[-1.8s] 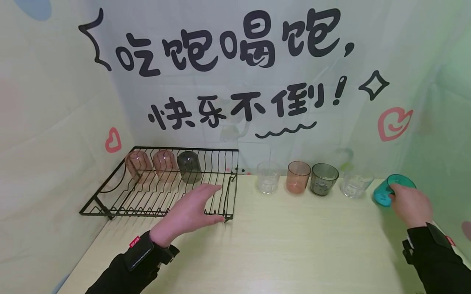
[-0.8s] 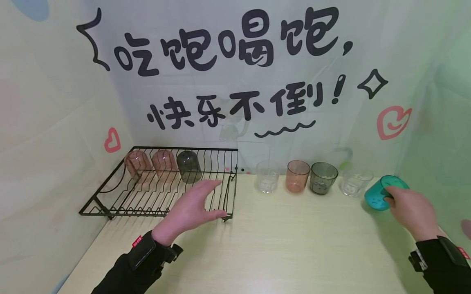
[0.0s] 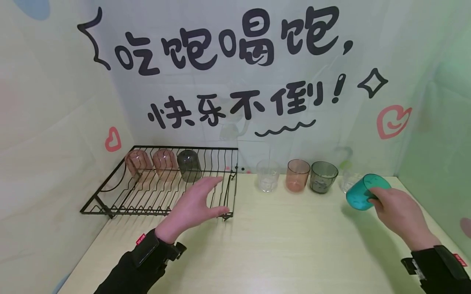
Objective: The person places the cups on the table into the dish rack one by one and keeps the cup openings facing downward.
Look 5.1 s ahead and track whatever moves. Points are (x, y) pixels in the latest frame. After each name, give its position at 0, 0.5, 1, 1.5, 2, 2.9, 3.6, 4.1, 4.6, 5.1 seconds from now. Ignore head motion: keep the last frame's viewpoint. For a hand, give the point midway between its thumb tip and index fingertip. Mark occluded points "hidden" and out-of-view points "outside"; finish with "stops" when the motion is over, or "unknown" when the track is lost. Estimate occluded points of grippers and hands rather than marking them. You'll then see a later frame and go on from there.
teal translucent cup: (366, 192) (348, 189) (333, 186) (322, 180) (313, 176) (289, 171) (281, 170) (276, 172) (274, 173) (268, 171)
left hand: (223, 191) (227, 188) (232, 187) (235, 186) (241, 185) (251, 179) (254, 171) (258, 170) (257, 169) (252, 168)
right hand: (361, 198) (347, 196) (333, 193) (327, 189) (320, 187) (300, 183) (293, 180) (288, 181) stops

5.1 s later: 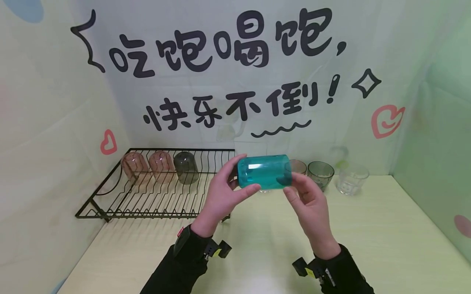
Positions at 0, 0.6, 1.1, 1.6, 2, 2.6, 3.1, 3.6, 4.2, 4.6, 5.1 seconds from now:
teal translucent cup: (264, 172) (256, 169) (248, 167) (234, 162) (226, 162) (218, 158) (213, 157) stops
left hand: (248, 169) (240, 167) (232, 164) (220, 160) (213, 159) (204, 156) (200, 155) (199, 153) (200, 150) (202, 147) (204, 149)
right hand: (283, 180) (287, 180) (291, 181) (297, 184) (302, 185) (313, 186) (319, 186) (322, 184) (325, 184) stops

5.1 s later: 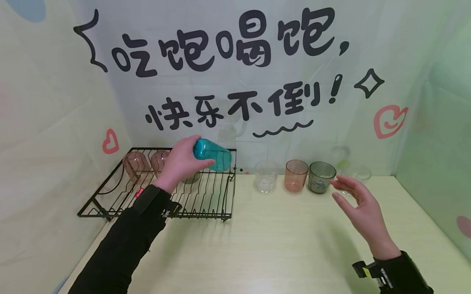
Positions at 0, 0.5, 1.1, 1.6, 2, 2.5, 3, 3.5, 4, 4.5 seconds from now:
teal translucent cup: (213, 154) (216, 159) (217, 162) (214, 164) (215, 166) stops
left hand: (206, 149) (211, 153) (211, 156) (211, 159) (213, 161) (214, 163) (214, 161) (214, 160) (217, 159) (215, 155)

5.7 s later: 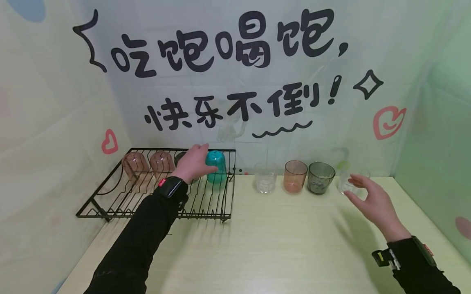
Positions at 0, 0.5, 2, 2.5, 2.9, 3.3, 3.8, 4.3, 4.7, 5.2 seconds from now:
clear faceted glass: (353, 181) (353, 181) (353, 181) (353, 181) (353, 181) (353, 181) (352, 180) (352, 183) (353, 186) (353, 194)
left hand: (211, 157) (215, 161) (226, 177) (229, 183) (233, 187) (236, 191) (241, 194) stops
right hand: (340, 182) (341, 181) (342, 181) (341, 179) (340, 178) (340, 179) (338, 180) (341, 181) (342, 184) (345, 192)

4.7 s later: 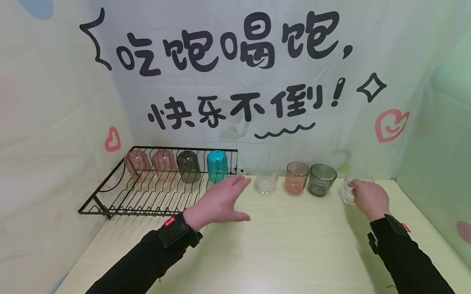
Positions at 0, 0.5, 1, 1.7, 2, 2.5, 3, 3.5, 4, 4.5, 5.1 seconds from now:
clear faceted glass: (355, 188) (355, 197) (347, 199) (330, 191) (322, 186) (311, 179) (301, 176) (291, 174) (285, 173) (282, 175) (279, 177)
right hand: (344, 187) (347, 194) (344, 196) (332, 193) (326, 189) (318, 186) (309, 184) (300, 182) (295, 182) (292, 186) (288, 187)

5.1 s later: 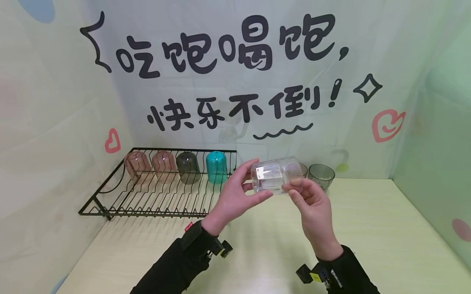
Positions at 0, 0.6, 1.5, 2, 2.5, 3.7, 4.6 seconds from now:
clear faceted glass: (277, 176) (273, 178) (265, 179) (256, 180) (245, 179) (220, 178) (196, 181)
left hand: (260, 175) (259, 177) (251, 176) (243, 177) (232, 176) (211, 174) (190, 175)
right hand: (286, 187) (283, 189) (287, 187) (293, 186) (299, 185) (312, 185) (319, 184)

